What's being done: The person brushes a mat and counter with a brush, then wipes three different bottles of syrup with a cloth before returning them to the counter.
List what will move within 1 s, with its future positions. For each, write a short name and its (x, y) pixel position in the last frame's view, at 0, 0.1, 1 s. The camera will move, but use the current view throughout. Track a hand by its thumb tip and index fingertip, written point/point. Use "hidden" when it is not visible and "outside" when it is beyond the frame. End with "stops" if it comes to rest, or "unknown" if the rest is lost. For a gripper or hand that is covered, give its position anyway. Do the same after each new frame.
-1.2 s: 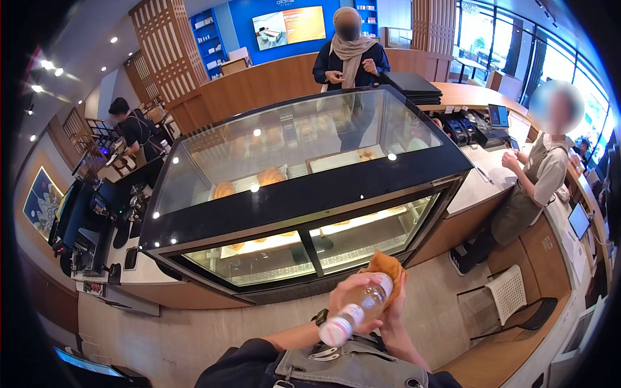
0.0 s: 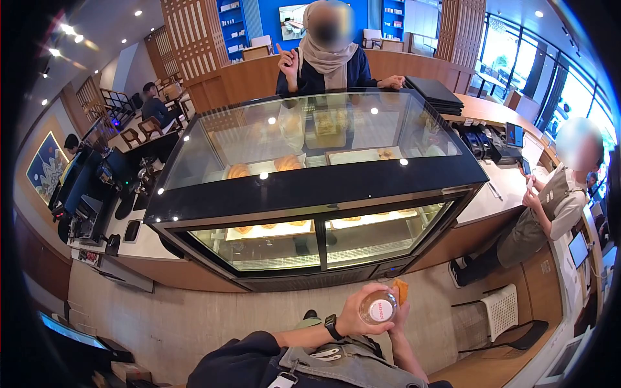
clear syrup bottle with white cap: (378, 307) (379, 306) (380, 293)
orange cloth: (400, 290) (402, 295) (399, 304)
left hand: (390, 326)/(386, 287) (389, 324)/(384, 286) (389, 308)/(383, 273)
right hand: (396, 289)/(385, 296) (399, 292)/(387, 297) (404, 312)/(388, 287)

